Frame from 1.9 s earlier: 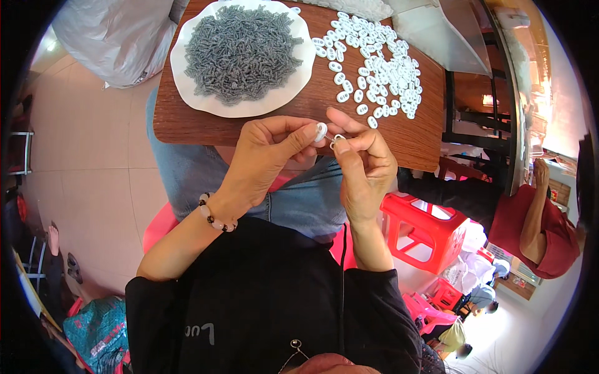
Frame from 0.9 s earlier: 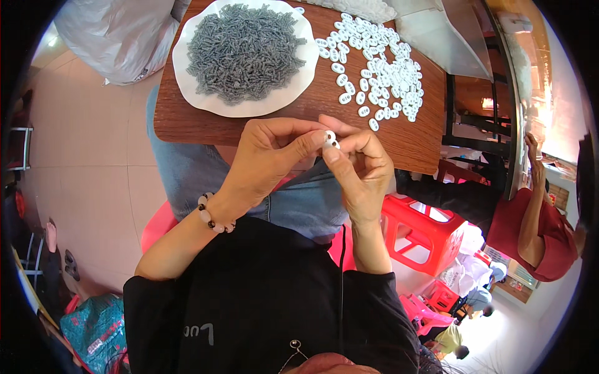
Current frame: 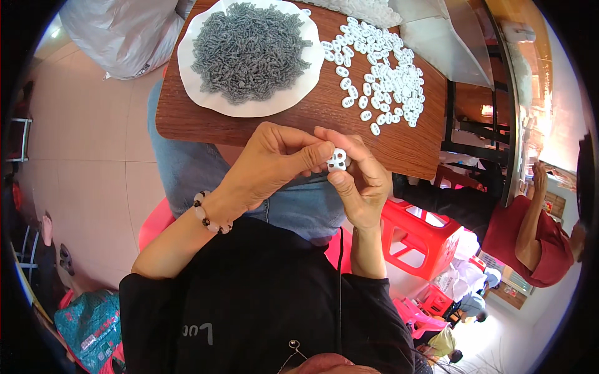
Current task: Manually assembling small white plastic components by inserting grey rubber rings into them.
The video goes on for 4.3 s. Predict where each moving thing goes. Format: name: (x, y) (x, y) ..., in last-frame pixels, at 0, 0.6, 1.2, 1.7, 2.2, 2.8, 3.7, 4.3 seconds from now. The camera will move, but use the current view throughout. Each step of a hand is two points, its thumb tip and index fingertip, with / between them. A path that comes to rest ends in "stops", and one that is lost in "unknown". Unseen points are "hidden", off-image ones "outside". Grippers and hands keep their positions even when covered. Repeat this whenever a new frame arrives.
left hand: (331, 149)/(333, 157) (333, 156)/(332, 165) (333, 160)/(333, 166) (330, 160)/(326, 175) (335, 159)/(327, 178) (329, 147)/(331, 165) (318, 140)/(326, 153) (319, 139)/(327, 155)
right hand: (326, 174)/(331, 137) (326, 180)/(326, 141) (329, 173)/(326, 145) (327, 173)/(325, 147) (328, 168)/(323, 149) (338, 162)/(329, 131) (333, 155)/(329, 130) (479, 42)/(483, 40)

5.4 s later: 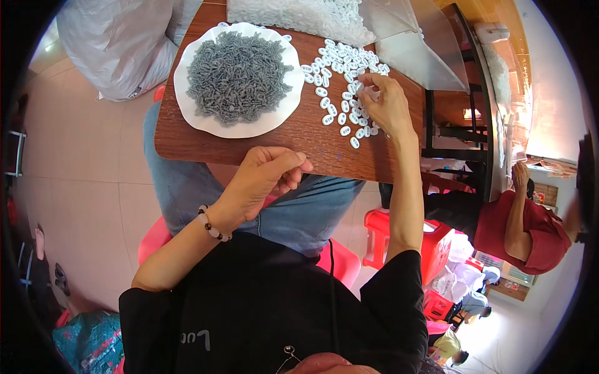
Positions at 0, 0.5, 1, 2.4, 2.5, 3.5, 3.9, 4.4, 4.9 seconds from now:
white oval plastic housing: hidden (340, 120) (316, 164) (306, 146) (306, 146) (307, 149) (300, 144) (294, 140) (282, 139)
small grey spring: hidden hidden hidden hidden hidden hidden (280, 55) (284, 87) (279, 112)
left hand: (301, 155)/(307, 172) (305, 152)/(314, 160) (310, 158)/(314, 163) (301, 143)/(308, 142) (301, 144)/(308, 143) (306, 148)/(311, 146) (298, 142)/(304, 140) (288, 129)/(299, 128) (276, 123)/(284, 119)
right hand: (365, 91)/(367, 81) (340, 125)/(347, 114) (320, 169)/(320, 156) (327, 126)/(327, 117) (327, 116)/(326, 108) (287, 49)/(289, 47) (285, 58)/(284, 56) (295, 91)/(293, 90) (288, 114)/(291, 109)

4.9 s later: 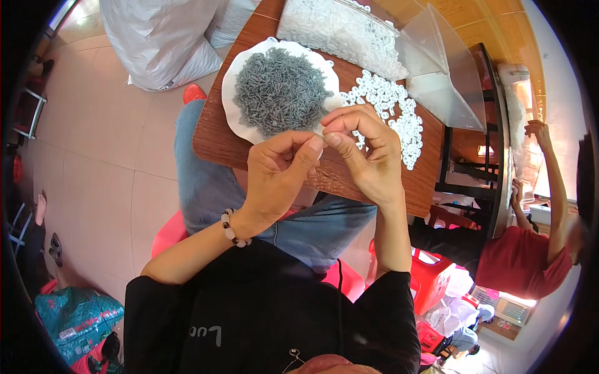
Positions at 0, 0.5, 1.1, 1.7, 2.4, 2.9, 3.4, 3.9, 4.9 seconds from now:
small grey spring: (321, 135) (318, 138) (333, 142) (325, 140) (335, 167) (337, 182) (337, 178) (337, 174) (343, 182)
white two-hole plastic insert: hidden hidden hidden hidden hidden hidden hidden (360, 157) (348, 180)
left hand: (318, 144)/(324, 141) (310, 139)/(319, 149) (326, 149)/(322, 141) (319, 151)/(319, 148) (330, 163)/(331, 172) (334, 179)/(332, 186) (332, 175)/(330, 183) (332, 174)/(328, 182) (339, 181)/(335, 186)
right hand: (329, 137)/(332, 134) (325, 138)/(324, 138) (343, 143)/(341, 143) (334, 151)/(336, 152) (341, 115)/(342, 103) (400, 113)/(403, 110) (396, 112)/(398, 107) (367, 158)/(365, 152) (352, 182)/(349, 186)

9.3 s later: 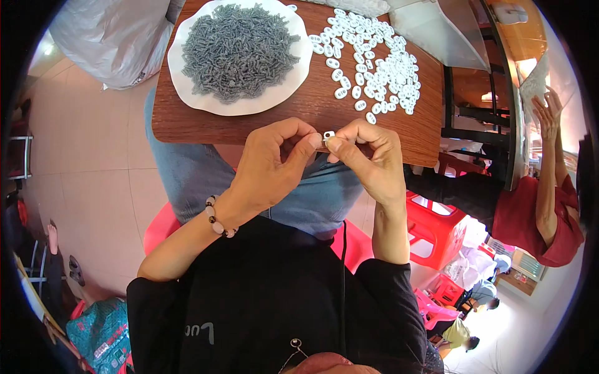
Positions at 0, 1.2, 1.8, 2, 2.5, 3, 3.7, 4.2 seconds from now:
white oval plastic housing: hidden hidden hidden hidden (306, 143) (308, 132) (310, 128) (311, 127)
left hand: (317, 140)/(313, 145) (314, 142)/(311, 145) (312, 142)/(310, 147) (312, 141)/(309, 146) (310, 127)/(310, 140) (306, 123)/(313, 121) stops
right hand: (333, 142)/(333, 148) (326, 147)/(328, 154) (325, 144)/(326, 151) (326, 143)/(327, 150) (334, 131)/(329, 141) (340, 133)/(336, 141) stops

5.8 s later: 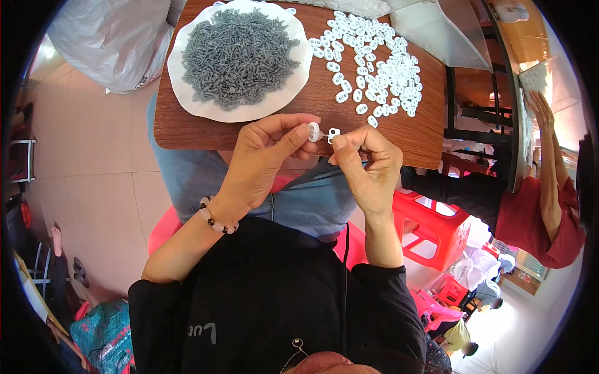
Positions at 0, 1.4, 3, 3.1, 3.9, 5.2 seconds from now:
white oval plastic housing: (314, 132) (327, 160) (330, 172) (330, 172) (331, 171) (337, 172)
left hand: (305, 131)/(315, 122) (320, 156)/(325, 156) (324, 169)/(327, 174) (324, 169)/(327, 174) (326, 170)/(326, 179) (329, 172)/(326, 185)

